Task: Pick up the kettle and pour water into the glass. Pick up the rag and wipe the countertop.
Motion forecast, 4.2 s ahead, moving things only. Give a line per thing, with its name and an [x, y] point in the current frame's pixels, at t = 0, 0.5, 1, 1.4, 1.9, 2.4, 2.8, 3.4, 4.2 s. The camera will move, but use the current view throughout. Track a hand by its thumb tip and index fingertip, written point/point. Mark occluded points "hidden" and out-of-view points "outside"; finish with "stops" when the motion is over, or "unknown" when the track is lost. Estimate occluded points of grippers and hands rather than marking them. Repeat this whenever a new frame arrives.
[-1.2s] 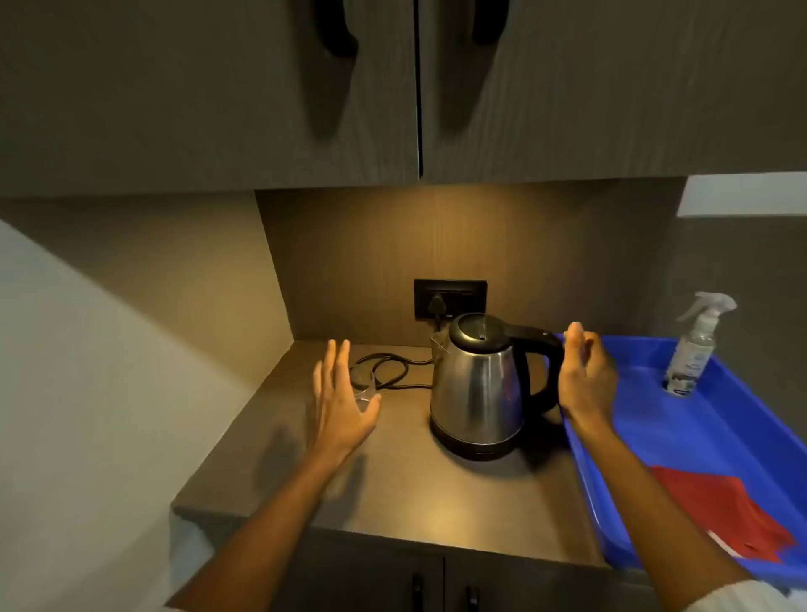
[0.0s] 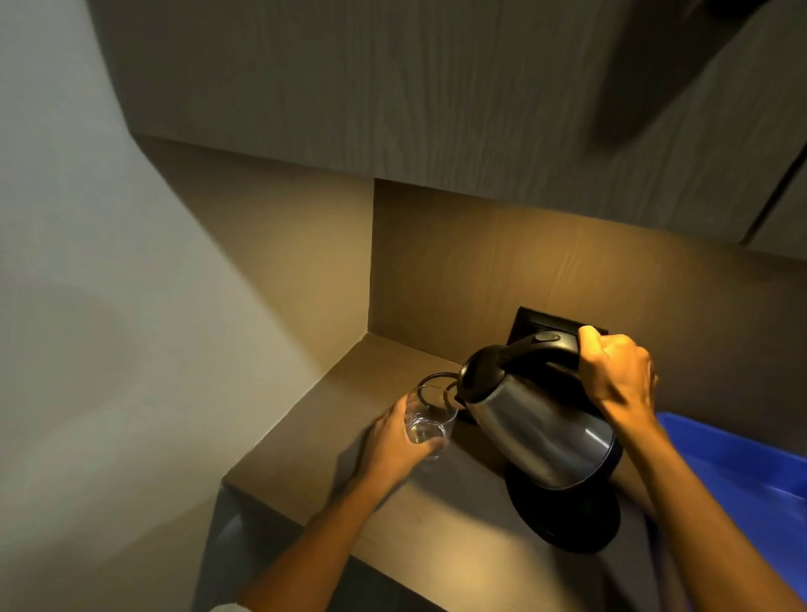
steel electric kettle: [540, 416] [534, 413] [528, 410] [528, 409] [523, 400] [551, 419] [582, 451] [590, 465] [590, 465]
left hand: [451, 443]/[411, 397] [447, 441]/[409, 393] [451, 441]/[409, 393] [448, 442]/[408, 392] [452, 441]/[411, 392] [453, 444]/[412, 394] [449, 443]/[409, 393] [453, 448]/[402, 391] outside

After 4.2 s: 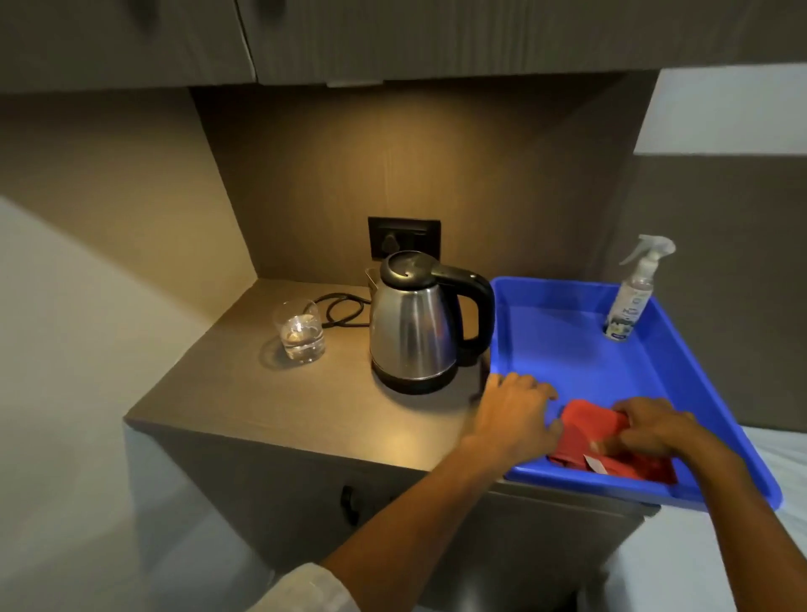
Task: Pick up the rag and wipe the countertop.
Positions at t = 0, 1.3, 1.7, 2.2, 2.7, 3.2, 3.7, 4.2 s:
clear drinking glass: [300, 333] [300, 333] [298, 330] [273, 306] [220, 317] [258, 317] [289, 318] [288, 320]
red rag: [608, 444] [295, 374] [305, 364] [276, 317] [261, 312] [245, 335] [239, 338] [256, 354]
left hand: [557, 419]/[549, 391] [284, 377]/[280, 361] [317, 343]/[274, 314] [292, 321]/[259, 295] [239, 333]/[206, 304] [277, 338]/[247, 309] [307, 336]/[284, 309] [296, 361]/[289, 347]
right hand: [583, 453]/[606, 422] [330, 443]/[350, 378] [314, 419]/[333, 387] [305, 365]/[335, 332] [270, 345]/[283, 319] [268, 387]/[281, 358] [306, 372]/[313, 354] [320, 385]/[331, 362]

